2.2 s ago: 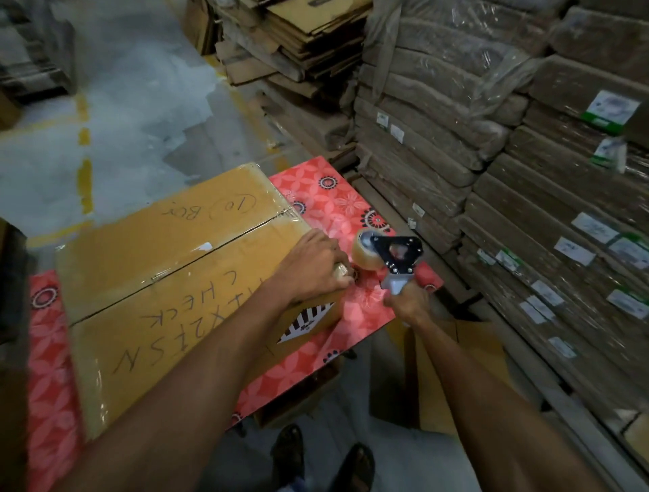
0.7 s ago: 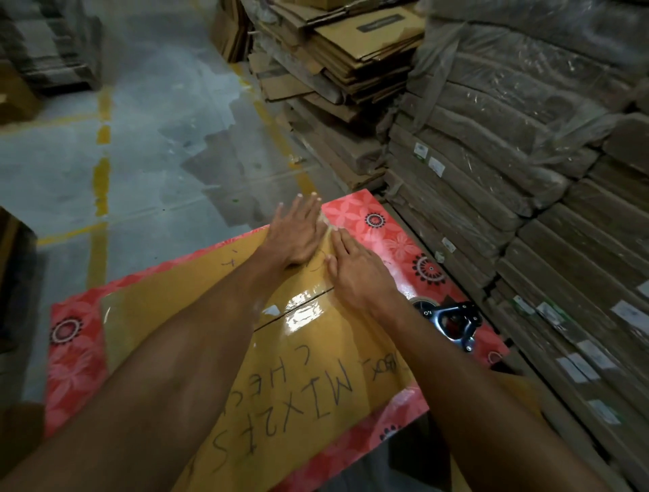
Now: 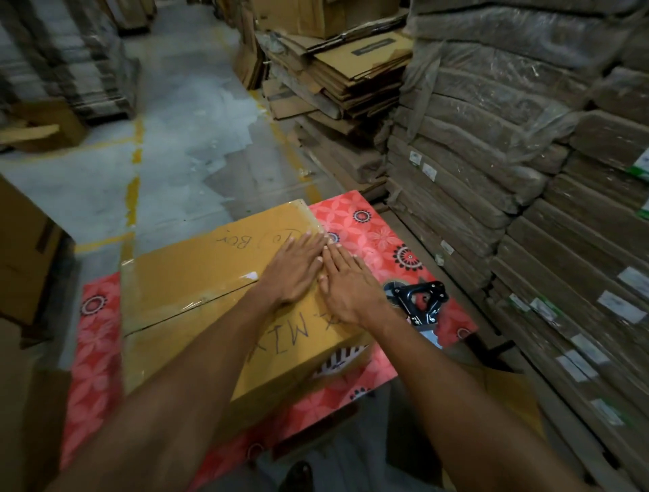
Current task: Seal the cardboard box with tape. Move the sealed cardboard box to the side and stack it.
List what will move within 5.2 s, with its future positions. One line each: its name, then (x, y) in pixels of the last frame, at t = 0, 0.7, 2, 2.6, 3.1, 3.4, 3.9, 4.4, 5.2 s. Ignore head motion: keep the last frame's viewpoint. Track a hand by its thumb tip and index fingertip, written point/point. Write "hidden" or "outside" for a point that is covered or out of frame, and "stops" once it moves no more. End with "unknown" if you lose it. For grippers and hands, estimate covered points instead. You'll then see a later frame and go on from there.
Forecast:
cardboard box with handwriting and hazard label: (238, 309) (238, 309) (250, 316) (259, 319) (201, 308) outside hidden hidden hidden
left hand: (321, 259)/(325, 235) (324, 264)/(320, 240) (159, 336)/(137, 308) (126, 440)/(148, 412) (12, 444)/(26, 425) unknown
right hand: (322, 272)/(327, 245) (352, 333)/(363, 297) (301, 277)/(311, 248) (363, 309)/(366, 302) (307, 279)/(308, 285) outside/(21, 153) unknown

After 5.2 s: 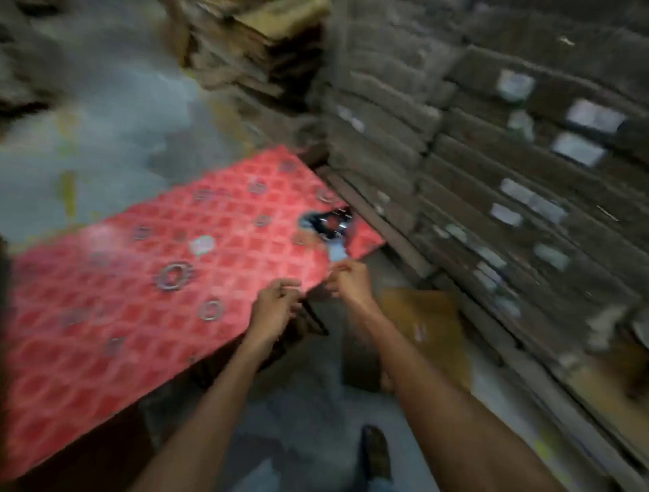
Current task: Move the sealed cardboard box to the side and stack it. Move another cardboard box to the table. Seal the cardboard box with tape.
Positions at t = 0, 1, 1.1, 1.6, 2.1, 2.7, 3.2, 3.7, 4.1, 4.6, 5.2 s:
handheld tape dispenser with clear tape roll: (329, 228) (329, 228) (329, 228) (329, 228) (329, 228) (329, 228) (327, 223) (336, 233) (320, 134) (192, 157) (198, 158)
plain cardboard box with small white labels: (416, 340) (422, 331) (426, 325) (467, 253) (437, 173) (176, 217) (204, 241) (202, 243) (233, 239) (264, 251) (264, 251)
left hand: (297, 299)/(302, 291) (406, 365)/(389, 361) (407, 344)/(389, 340) (434, 267)/(410, 263) (366, 185)/(332, 181) (56, 274)/(26, 280) (137, 264)/(95, 246) (149, 246)/(118, 226) (197, 238)/(158, 228) (132, 167)/(144, 183) (141, 177)/(133, 173)
right hand: (338, 280)/(327, 275) (457, 365)/(470, 370) (462, 345)/(474, 350) (533, 272)/(544, 279) (549, 191)/(575, 194) (213, 215)/(241, 203) (297, 234)/(299, 244) (324, 256)/(338, 256) (311, 179)/(307, 177) (174, 189)/(176, 190) (152, 183)/(163, 183)

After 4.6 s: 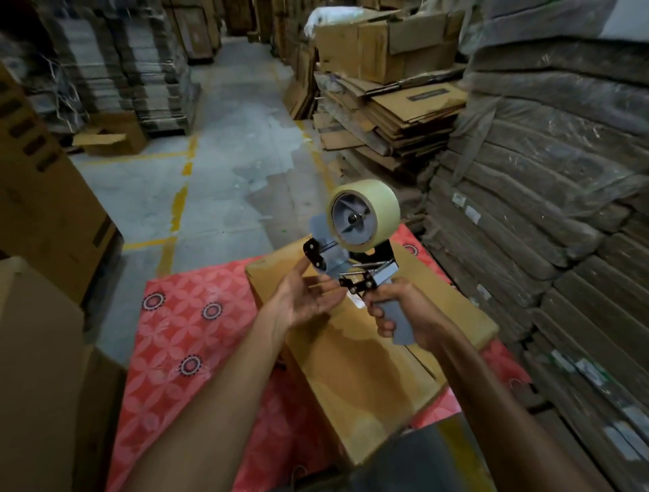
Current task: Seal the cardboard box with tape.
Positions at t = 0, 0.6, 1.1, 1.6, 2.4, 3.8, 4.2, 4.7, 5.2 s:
handheld tape dispenser with clear tape roll: (360, 249) (355, 244) (358, 260) (353, 260) (344, 252) (360, 273) (374, 281) (383, 288) (390, 292)
left hand: (316, 256)/(329, 279) (312, 260)/(312, 260) (296, 223)/(296, 225) (306, 233)/(306, 235) (314, 233)/(311, 233) (324, 234)/(307, 213) (333, 269)/(317, 231) (329, 238)/(307, 219) (347, 287)/(335, 245)
right hand: (368, 301)/(372, 305) (343, 286)/(347, 284) (355, 298)/(366, 297) (354, 293)/(359, 296) (351, 285)/(356, 291) (381, 315)/(383, 324) (393, 327)/(398, 336) (400, 331)/(395, 338) (399, 337)/(396, 342)

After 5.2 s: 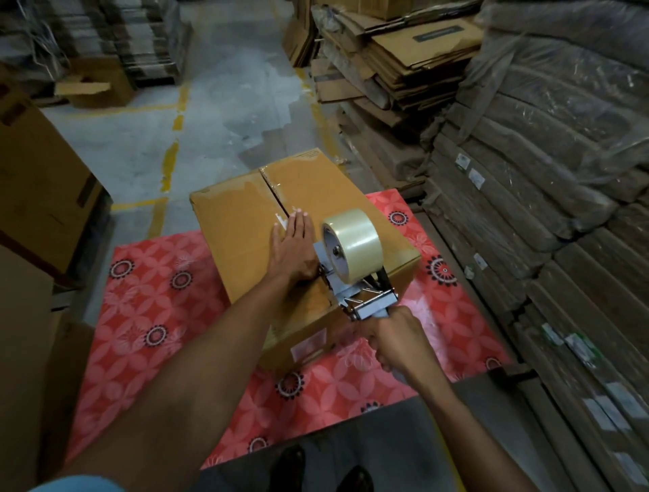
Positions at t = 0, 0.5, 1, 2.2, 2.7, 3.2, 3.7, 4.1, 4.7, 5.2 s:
handheld tape dispenser with clear tape roll: (355, 270) (384, 321) (383, 329) (449, 310) (453, 321) stops
plain cardboard box with small white labels: (302, 256) (302, 256) (302, 256) (302, 256) (302, 256) (302, 256) (302, 256) (302, 256) (302, 256) (273, 286)
left hand: (315, 261)/(303, 213) (333, 235)/(304, 213) (331, 284)/(338, 241) (347, 325)/(328, 273) (271, 212)/(269, 193) (261, 188)/(265, 169) (275, 209)/(277, 188) (278, 229)/(281, 205) (302, 267)/(308, 241) (293, 270)/(285, 243)
right hand: (357, 323)/(357, 326) (397, 391)/(408, 397) (383, 387)/(384, 398) (449, 332)/(468, 336) (281, 237)/(278, 231) (264, 207)/(270, 187) (272, 246)/(284, 224) (286, 295)/(301, 267) (300, 320)/(313, 289) (277, 344)/(335, 319)

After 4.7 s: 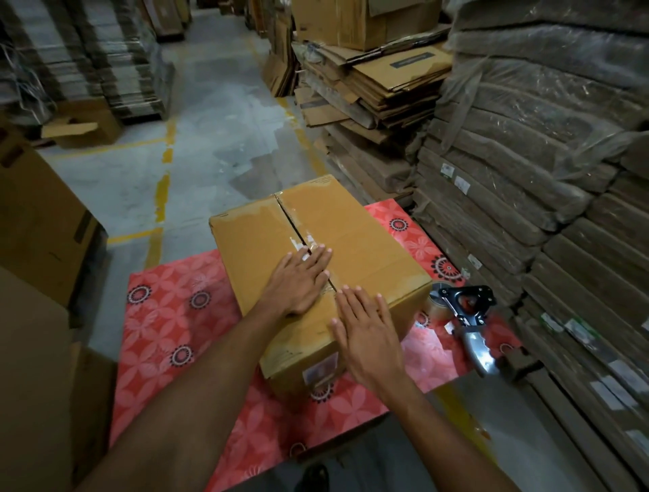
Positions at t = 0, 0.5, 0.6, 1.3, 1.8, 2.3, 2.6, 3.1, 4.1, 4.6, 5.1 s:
handheld tape dispenser with clear tape roll: (464, 312) (464, 312) (464, 312) (464, 312) (462, 306) (454, 236) (405, 194) (381, 219) (365, 225) (362, 223) (381, 250)
plain cardboard box with small white labels: (316, 282) (307, 284) (294, 292) (268, 339) (279, 310) stops
left hand: (327, 271)/(329, 247) (320, 274)/(307, 250) (314, 283)/(296, 259) (360, 311)/(346, 273) (360, 289)/(344, 254) (368, 271)/(356, 255) (353, 201)/(367, 229) (332, 219)/(335, 219) (334, 213)/(325, 216) (334, 229)/(336, 220) (349, 216)/(346, 207)
right hand: (335, 317)/(341, 289) (319, 338)/(368, 311) (327, 339)/(369, 305) (377, 308)/(372, 283) (457, 338)/(473, 349) (445, 276)/(447, 278) (389, 250)/(398, 251) (370, 269)/(371, 267) (363, 266)/(363, 273) (366, 265)/(366, 268) (390, 294)/(389, 302)

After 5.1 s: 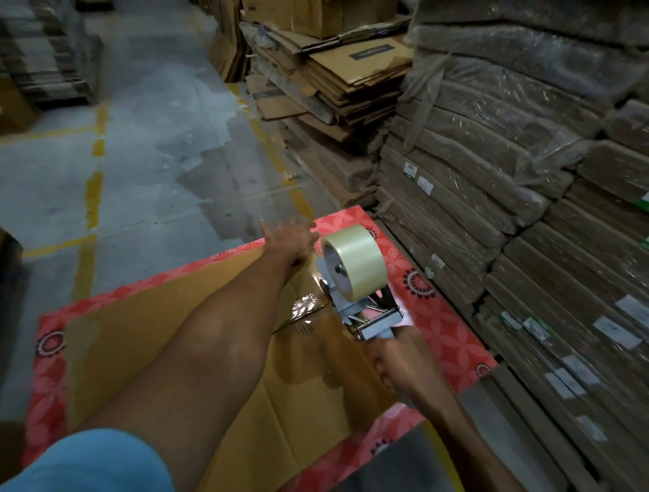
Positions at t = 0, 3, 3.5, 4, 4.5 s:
handheld tape dispenser with clear tape roll: (355, 286) (442, 417) (432, 426) (472, 352) (422, 335)
left hand: (315, 239)/(310, 227) (397, 357)/(387, 341) (394, 351)/(384, 343) (408, 384)/(387, 349) (340, 285)/(326, 259)
right hand: (368, 343)/(368, 354) outside outside (447, 412)/(453, 407) (436, 343)/(440, 336)

